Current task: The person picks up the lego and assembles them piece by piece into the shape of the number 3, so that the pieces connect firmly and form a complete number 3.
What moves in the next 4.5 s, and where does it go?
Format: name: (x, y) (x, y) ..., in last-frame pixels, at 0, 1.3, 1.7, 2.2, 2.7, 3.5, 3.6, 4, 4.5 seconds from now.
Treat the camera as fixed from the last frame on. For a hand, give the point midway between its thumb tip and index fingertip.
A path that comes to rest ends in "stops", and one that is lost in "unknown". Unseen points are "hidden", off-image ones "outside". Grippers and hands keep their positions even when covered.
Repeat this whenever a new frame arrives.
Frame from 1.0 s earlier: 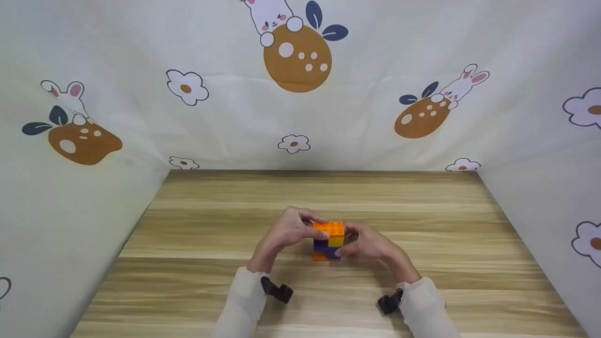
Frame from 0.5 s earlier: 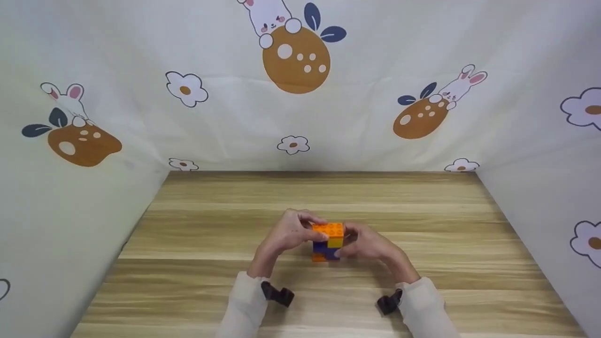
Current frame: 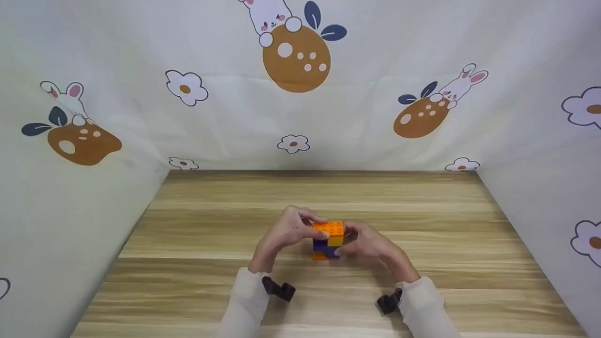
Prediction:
orange, yellow and blue lego number 3: (329, 240) (330, 228) (336, 215) (338, 210) (334, 211) (335, 213) (335, 214) (333, 217) (332, 220)
left hand: (324, 231) (321, 213) (321, 212) (320, 211) (317, 213) (320, 221) (320, 221) (318, 224) (318, 225)
right hand: (331, 247) (333, 234) (339, 217) (343, 211) (339, 217) (338, 216) (339, 216) (338, 222) (337, 226)

